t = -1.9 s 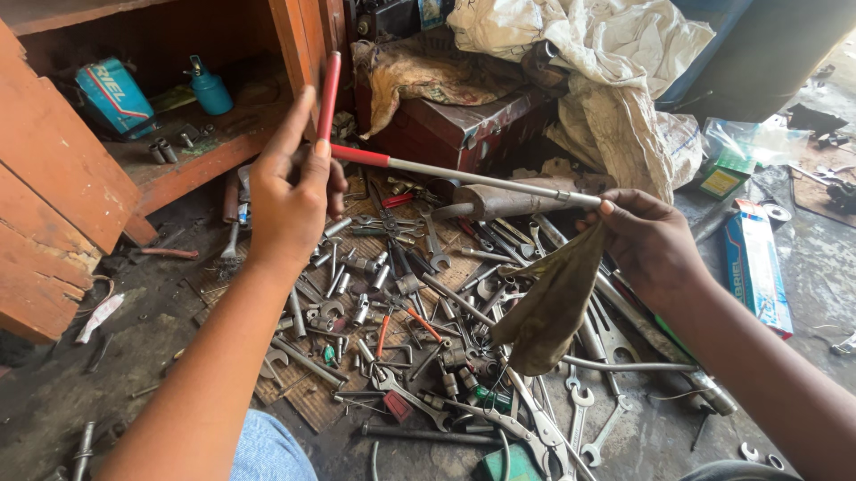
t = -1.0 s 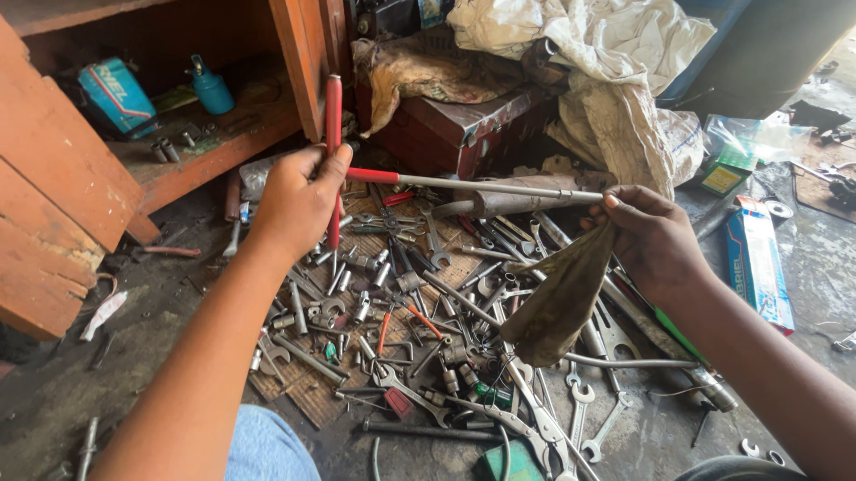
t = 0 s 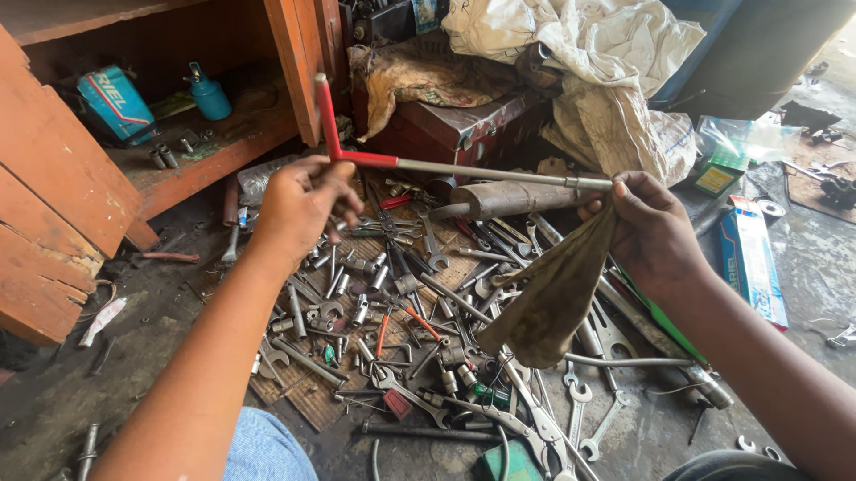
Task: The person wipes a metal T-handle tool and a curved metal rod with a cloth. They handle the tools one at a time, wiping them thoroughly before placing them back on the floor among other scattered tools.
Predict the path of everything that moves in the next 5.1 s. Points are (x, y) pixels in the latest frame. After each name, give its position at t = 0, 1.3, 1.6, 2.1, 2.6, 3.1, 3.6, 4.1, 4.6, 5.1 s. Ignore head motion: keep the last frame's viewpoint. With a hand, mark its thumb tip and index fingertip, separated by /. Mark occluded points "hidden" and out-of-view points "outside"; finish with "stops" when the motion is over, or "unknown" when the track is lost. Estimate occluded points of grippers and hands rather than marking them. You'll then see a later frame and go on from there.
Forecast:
red T-handle socket wrench: (445, 168) (466, 189) (462, 190) (445, 207) (437, 195) (445, 186) (453, 212) (451, 205) (459, 215) (451, 212)
left hand: (347, 167)/(354, 184) (358, 183)/(370, 213) (351, 173)/(359, 214) (321, 161)/(359, 202) (327, 150)/(355, 186) (339, 164)/(349, 182) (352, 189)/(376, 175) (364, 211)/(345, 227) (359, 220)/(373, 217) (359, 172)/(363, 197)
right hand: (620, 185)/(616, 184) (619, 199)/(609, 185) (609, 200)/(598, 196) (595, 207)/(584, 211) (601, 202)/(600, 208) (605, 197)/(602, 187) (602, 210)/(597, 208) (598, 212)/(593, 213) (607, 206)/(601, 209) (605, 202)/(601, 205)

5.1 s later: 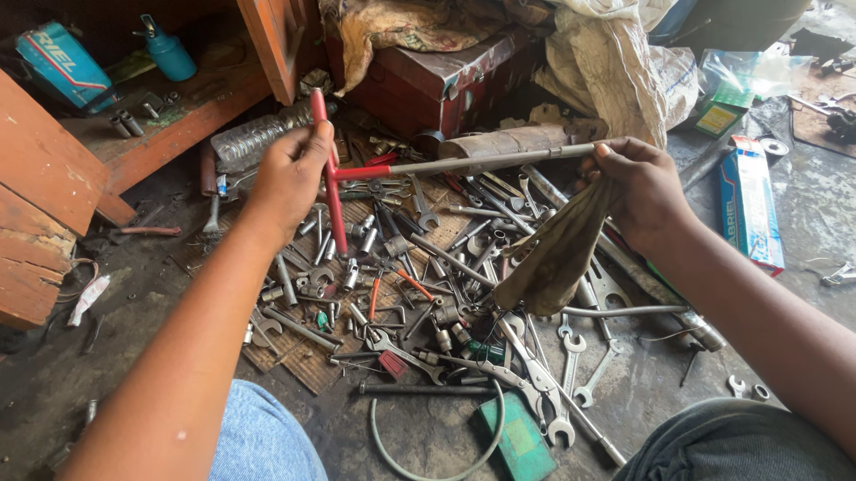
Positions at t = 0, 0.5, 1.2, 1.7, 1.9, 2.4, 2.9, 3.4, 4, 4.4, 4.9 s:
red T-handle socket wrench: (435, 166) (427, 167) (423, 136) (411, 132) (401, 127) (350, 150) (441, 180) (435, 194) (424, 174) (422, 182) (414, 177)
dirty olive cloth rag: (556, 257) (550, 256) (550, 253) (541, 253) (543, 251) (536, 258) (501, 272) (504, 285) (495, 311) (493, 359) (493, 359)
left hand: (328, 125)/(336, 154) (311, 146)/(332, 120) (329, 155)/(328, 172) (310, 128)/(305, 159) (288, 112)/(286, 152) (187, 109)/(233, 179) (364, 172)/(376, 218) (376, 167)/(384, 209) (336, 155)/(356, 190) (330, 154)/(352, 193) (328, 155)/(348, 191)
right hand: (602, 147)/(598, 150) (593, 148)/(591, 152) (595, 147)/(589, 150) (580, 150)/(575, 146) (582, 148)/(575, 145) (582, 150)/(575, 147) (578, 156)/(557, 157) (533, 178)/(518, 185) (567, 164)/(522, 161) (547, 191)/(515, 180) (545, 186)/(527, 176)

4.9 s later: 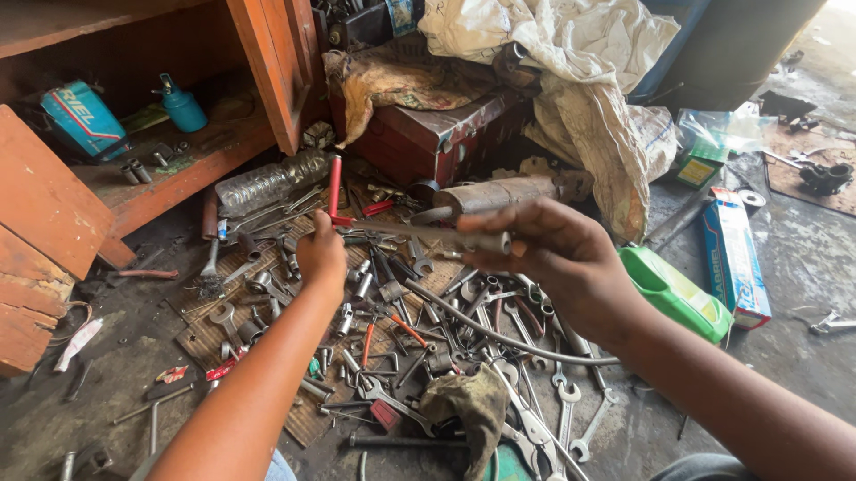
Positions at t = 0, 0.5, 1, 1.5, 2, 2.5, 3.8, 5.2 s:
red T-handle socket wrench: (399, 230) (407, 213) (259, 274) (247, 314) (326, 318) (392, 327) (403, 306) (366, 243)
left hand: (320, 207)/(337, 240) (307, 166)/(295, 213) (267, 271)/(218, 277) (243, 322)/(230, 303) (312, 312)/(317, 299) (382, 320)/(398, 307) (386, 299)/(398, 271) (385, 202)/(371, 184)
right hand: (513, 244)/(497, 234) (549, 199)/(529, 219) (475, 253)/(470, 244) (358, 272)/(337, 200) (328, 311)/(332, 301) (402, 324)/(403, 318) (405, 284)/(416, 279) (565, 385)/(558, 354)

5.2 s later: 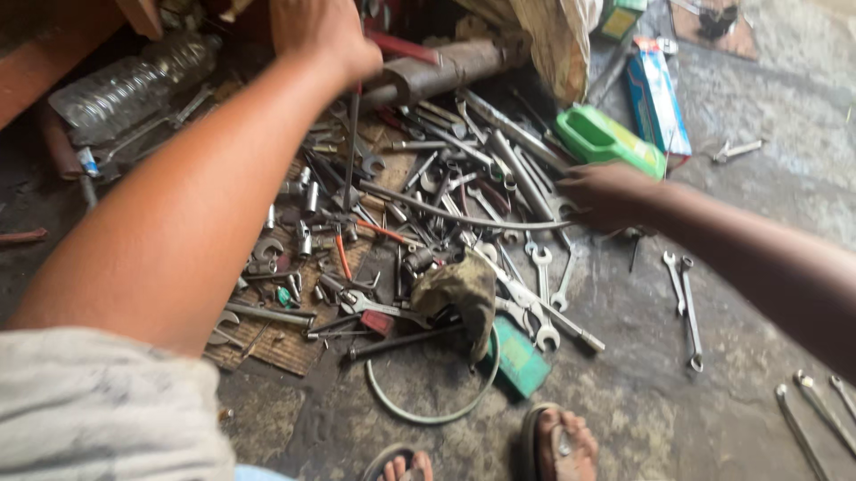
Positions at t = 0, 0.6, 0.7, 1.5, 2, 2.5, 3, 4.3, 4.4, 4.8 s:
red T-handle socket wrench: (356, 107) (340, 82) (335, 81) (318, 73) (342, 93) (366, 86) (383, 107) (185, 47) (155, 42) (298, 98)
dirty olive cloth rag: (459, 291) (441, 189) (453, 185) (408, 183) (414, 162) (402, 141) (409, 142) (420, 205) (417, 197) (403, 206)
left hand: (371, 47)/(346, 26) (266, 10)/(253, 19) (252, 4)/(233, 10) (240, 7)/(232, 27) (297, 51)/(289, 66) (333, 58)/(323, 76) (366, 83)/(350, 106) outside outside (216, 38)/(210, 63)
right hand: (572, 216)/(561, 191) (467, 168)/(469, 149) (460, 140)/(462, 134) (412, 125)/(411, 120) (400, 117)/(400, 121) (384, 112)/(390, 112) (402, 111)/(401, 111) (423, 144)/(421, 169) (423, 151)/(423, 173) (406, 154)/(407, 148)

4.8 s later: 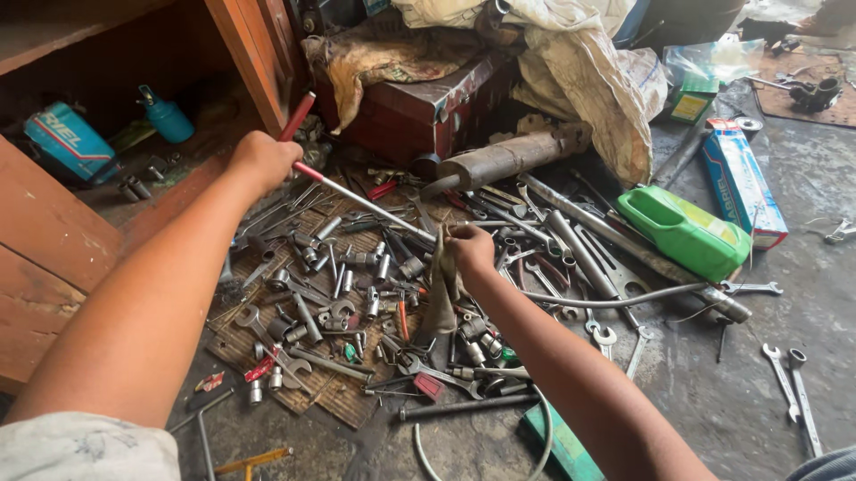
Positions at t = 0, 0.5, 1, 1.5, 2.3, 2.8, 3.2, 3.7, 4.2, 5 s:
red T-handle socket wrench: (348, 195) (356, 177) (343, 175) (328, 198) (106, 389) (54, 409) outside outside stops
dirty olive cloth rag: (440, 287) (441, 279) (447, 276) (450, 277) (441, 290) (446, 293) (442, 282) (433, 269) (421, 222) (422, 236)
left hand: (296, 152)/(290, 170) (295, 136)/(294, 153) (279, 135)/(279, 150) (286, 153)/(274, 162) (69, 339)/(67, 341) outside/(22, 409) outside (281, 352)/(274, 336) (442, 165)/(438, 181) (429, 187)/(429, 188)
right hand: (449, 240)/(450, 234) (453, 231)/(444, 222) (454, 218)/(446, 216) (462, 226)/(456, 226) (456, 237)/(449, 238) (426, 227)/(422, 229) (437, 221)/(431, 221) (419, 230)/(406, 221) (479, 143)/(480, 141) (424, 197)/(406, 202)

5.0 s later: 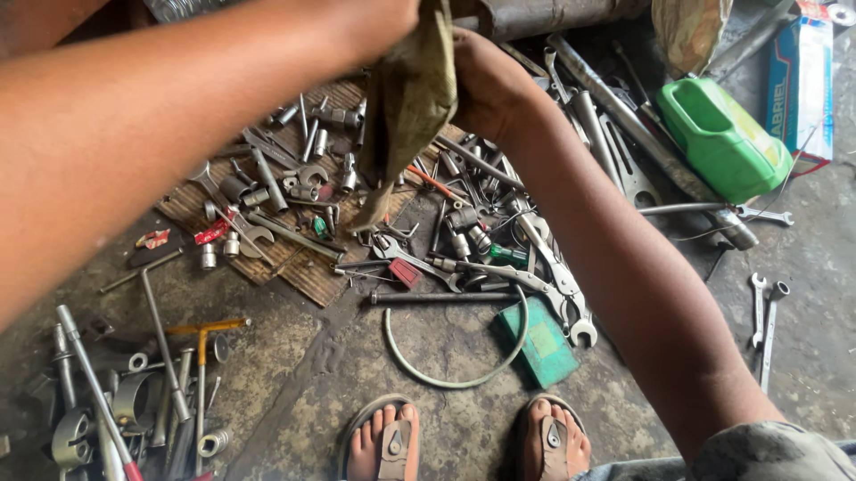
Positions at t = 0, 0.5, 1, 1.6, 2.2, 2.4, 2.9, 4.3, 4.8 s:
dirty olive cloth rag: (409, 100) (528, 113) (585, 60) outside outside (576, 77) (557, 157) (607, 82) (511, 50)
curved pale metal rod: (455, 385) (455, 385) (455, 385) (502, 381) (493, 157) hidden hidden outside (443, 31)
left hand: (428, 23)/(427, 24) (527, 88)/(551, 77) (477, 310)/(500, 290) (509, 375)/(494, 359) (480, 164)/(480, 166) (448, 67)/(458, 62) (433, 65)/(459, 53) outside/(352, 26) (426, 37)/(424, 50)
right hand: (419, 37)/(391, 42) outside/(433, 4) outside outside outside (517, 64)/(508, 31) (505, 108)/(495, 89) outside/(648, 5) (550, 25)/outside

